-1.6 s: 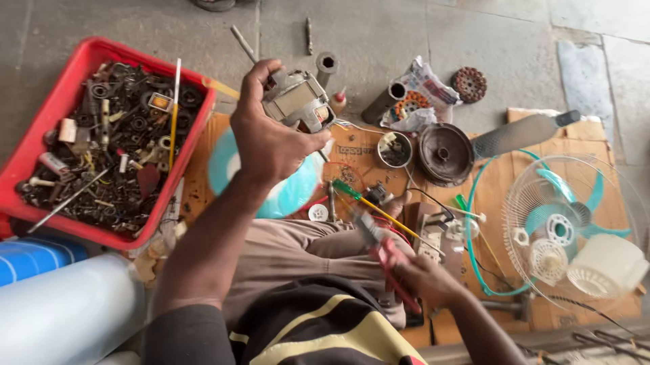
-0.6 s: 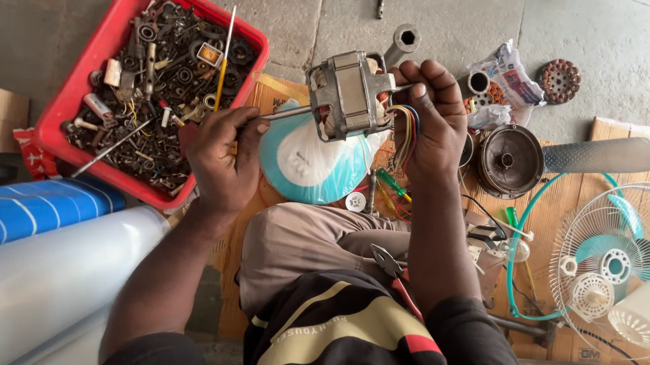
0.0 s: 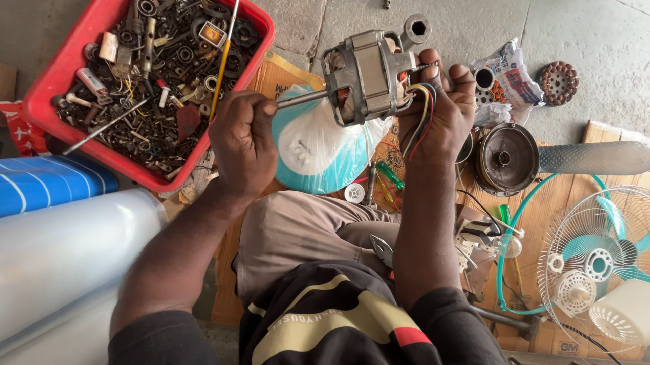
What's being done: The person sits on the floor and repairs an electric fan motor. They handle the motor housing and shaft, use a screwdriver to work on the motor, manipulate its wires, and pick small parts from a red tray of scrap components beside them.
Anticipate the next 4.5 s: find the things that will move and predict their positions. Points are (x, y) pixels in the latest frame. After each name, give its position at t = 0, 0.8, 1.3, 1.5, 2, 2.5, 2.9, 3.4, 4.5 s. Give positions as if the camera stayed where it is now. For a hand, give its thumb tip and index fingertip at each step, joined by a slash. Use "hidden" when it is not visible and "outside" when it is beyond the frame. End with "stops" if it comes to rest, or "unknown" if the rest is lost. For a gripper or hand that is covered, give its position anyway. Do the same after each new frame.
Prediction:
metal fan motor with shaft and wires: (367, 77) (362, 69) (357, 77) (349, 80) (349, 71) (349, 80) (330, 96) (326, 100) (339, 93)
left hand: (269, 98)/(266, 106) (297, 145)/(321, 150) (320, 155)/(339, 168) (342, 162)/(361, 171) (320, 154)/(333, 162) (311, 158)/(334, 175) (292, 170)/(311, 183) (294, 175)/(311, 189) (249, 125)/(245, 111)
right hand: (433, 71)/(454, 68) (412, 23)/(411, 14) (384, 7)/(380, 3) (453, 33)/(444, 20) (480, 99)/(474, 95) (390, 10)/(380, 18) (359, 25)/(357, 23) (342, 29)/(356, 26) (410, 86)/(422, 58)

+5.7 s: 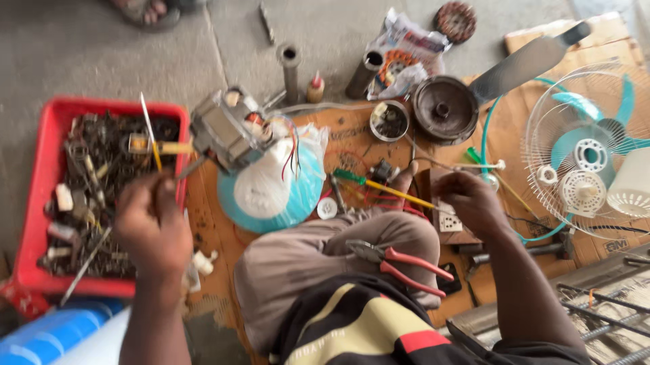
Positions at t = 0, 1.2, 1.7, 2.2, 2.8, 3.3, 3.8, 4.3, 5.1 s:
metal fan motor with shaft and wires: (230, 129) (245, 134) (241, 143) (242, 138) (209, 119) (227, 108) stops
long yellow screwdriver with green handle: (394, 192) (398, 175) (373, 125) (341, 159) (501, 109) (461, 121) (374, 167) (369, 171) (362, 170)
left hand: (167, 182)/(167, 175) (277, 141)/(239, 106) (277, 166)/(247, 107) (280, 157)/(250, 101) (244, 129)/(214, 87) (274, 102)/(240, 72) (284, 93)/(240, 72) (286, 93)/(246, 79) (260, 98)/(241, 86)
right hand: (439, 190)/(436, 185) (364, 159)/(360, 148) (350, 152)/(349, 121) (302, 167)/(292, 133) (518, 129)/(571, 67) (536, 199)/(540, 181) (480, 209)/(471, 189) (481, 199)/(460, 190) (456, 206)/(461, 189)

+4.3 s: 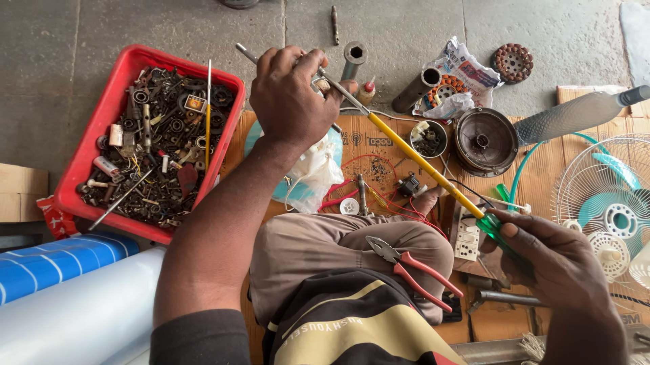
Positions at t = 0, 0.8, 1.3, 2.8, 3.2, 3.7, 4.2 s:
metal fan motor with shaft and wires: (298, 87) (294, 89) (284, 89) (296, 84) stops
long yellow screwdriver with green handle: (425, 165) (424, 161) (405, 167) (438, 150) (469, 99) (464, 101) (460, 110)
left hand: (353, 85)/(321, 63) (326, 85)/(313, 69) (324, 90)/(306, 70) (331, 81)/(313, 56) (330, 69)/(312, 50) (329, 66)/(305, 44) (327, 67)/(305, 49)
right hand: (512, 228)/(491, 216) (488, 228)/(495, 213) (470, 223)/(464, 238) (541, 175)/(534, 164) (611, 101)/(637, 98) (577, 140)/(594, 139) (585, 144)/(598, 134)

